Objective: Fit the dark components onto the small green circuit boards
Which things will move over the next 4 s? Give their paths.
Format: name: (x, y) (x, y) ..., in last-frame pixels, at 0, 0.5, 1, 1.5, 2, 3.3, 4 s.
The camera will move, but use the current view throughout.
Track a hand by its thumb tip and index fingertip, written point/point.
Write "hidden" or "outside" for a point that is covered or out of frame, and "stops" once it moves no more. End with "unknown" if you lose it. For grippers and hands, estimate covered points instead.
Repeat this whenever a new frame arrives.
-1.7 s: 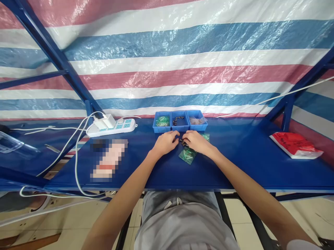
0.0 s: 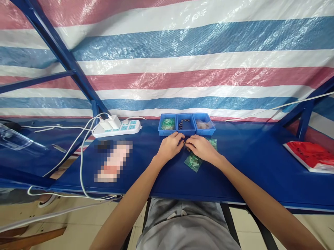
right hand: (187, 144)/(186, 147) (188, 140)/(187, 143) (188, 140)/(187, 142) (189, 138)/(187, 139) (188, 139)/(186, 139) (189, 136)/(192, 144) (186, 140)/(185, 139)

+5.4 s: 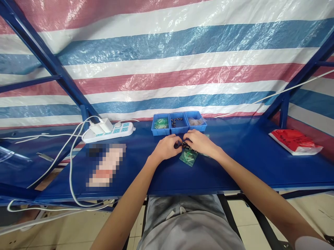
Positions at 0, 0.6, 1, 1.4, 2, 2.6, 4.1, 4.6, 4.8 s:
small dark component: hidden (182, 141) (181, 138) (180, 137) (181, 137) (181, 136) stops
left hand: (180, 147)/(181, 145) (179, 145)/(180, 144) (179, 142)/(180, 139) (179, 142)/(180, 137) (178, 138)/(180, 134) (179, 138)/(181, 135) (179, 136)/(179, 141) (179, 136)/(179, 134) (180, 136)/(181, 136)
right hand: (187, 140)/(184, 143) (186, 140)/(184, 144) (183, 138)/(181, 141) (184, 138)/(181, 139) (183, 138)/(183, 141) (182, 137)/(182, 141) (183, 134)/(178, 135) (181, 134)/(182, 139) (181, 134)/(185, 139)

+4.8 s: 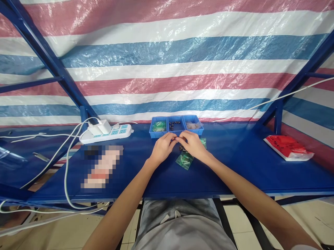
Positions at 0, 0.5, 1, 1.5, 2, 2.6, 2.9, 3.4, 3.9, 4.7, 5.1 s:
small dark component: (177, 138) (177, 136) (177, 137) (176, 123) hidden hidden hidden hidden hidden hidden hidden
left hand: (177, 140)/(178, 139) (176, 139)/(178, 137) (175, 137)/(177, 143) (172, 139)/(175, 137) (175, 144)/(178, 144) (180, 150)/(179, 149) (179, 149)/(179, 149) (177, 145)/(176, 146) (175, 141)/(179, 141) (178, 143)/(177, 145) (178, 142)/(177, 144)
right hand: (178, 138)/(182, 143) (180, 138)/(177, 138) (178, 139)/(177, 138) (178, 122)/(178, 120) (183, 142)/(180, 145) (185, 144)/(181, 147) (184, 144)/(181, 148) (182, 144)/(179, 146) (179, 142)/(179, 143) stops

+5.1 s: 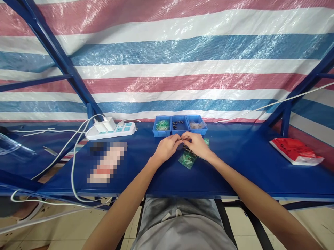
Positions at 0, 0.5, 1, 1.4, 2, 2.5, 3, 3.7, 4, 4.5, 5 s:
left hand: (181, 141)/(180, 143) (180, 141)/(182, 137) (179, 137)/(181, 138) (180, 136)/(178, 145) (180, 138)/(181, 136) (182, 139)/(182, 137) (183, 139)/(183, 141) (180, 134)/(179, 142) (179, 135)/(178, 141) (177, 141)/(179, 141) (178, 142)/(180, 143)
right hand: (184, 141)/(181, 141) (181, 140)/(182, 141) (182, 138)/(182, 136) (181, 138)/(180, 137) (181, 137)/(182, 141) (183, 134)/(183, 141) (184, 135)/(184, 140) (182, 139)/(180, 136) (182, 137)/(182, 138) (186, 136)/(184, 136) (185, 147)/(183, 149)

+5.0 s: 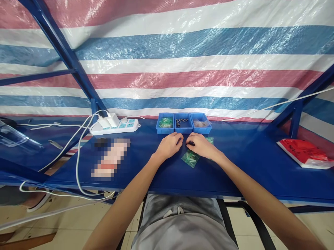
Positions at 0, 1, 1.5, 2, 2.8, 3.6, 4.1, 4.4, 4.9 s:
left hand: (181, 140)/(183, 141) (182, 143)/(183, 143) (182, 144)/(183, 144) (180, 141)/(183, 135) (184, 145)/(187, 146) (186, 139)/(188, 137) (188, 141)/(187, 139) (189, 139)/(187, 140) (184, 135)/(184, 136)
right hand: (188, 145)/(186, 147) (189, 142)/(185, 144) (188, 142)/(185, 145) (192, 137)/(186, 138) (195, 139)/(190, 139) (190, 139)/(186, 139) (189, 138)/(186, 139) (189, 138)/(186, 139) (186, 136)/(184, 136)

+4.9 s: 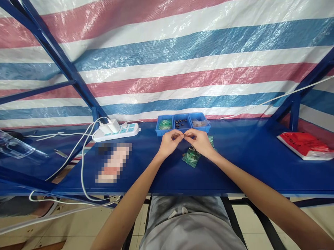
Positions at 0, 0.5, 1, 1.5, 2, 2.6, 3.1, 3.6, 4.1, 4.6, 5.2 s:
small dark component: (184, 135) (184, 135) (184, 134) (184, 135) (184, 134) (185, 133) (185, 134) (185, 134) (186, 125) hidden hidden
left hand: (184, 136)/(183, 137) (185, 138)/(184, 135) (182, 135)/(185, 133) (183, 136)/(183, 135) (184, 138)/(184, 133) (183, 136)/(185, 132) (183, 137)/(186, 133) (184, 135)/(185, 134) (179, 136)/(182, 131) (180, 139)/(184, 138) (186, 155)/(186, 151)
right hand: (185, 137)/(184, 137) (184, 136)/(185, 139) (186, 136)/(184, 140) (186, 136)/(183, 139) (184, 135)/(184, 138) (185, 135)/(184, 138) (185, 135)/(185, 139) (186, 136)/(185, 137) (187, 126)/(186, 127) (191, 139)/(188, 141) (191, 143)/(190, 147)

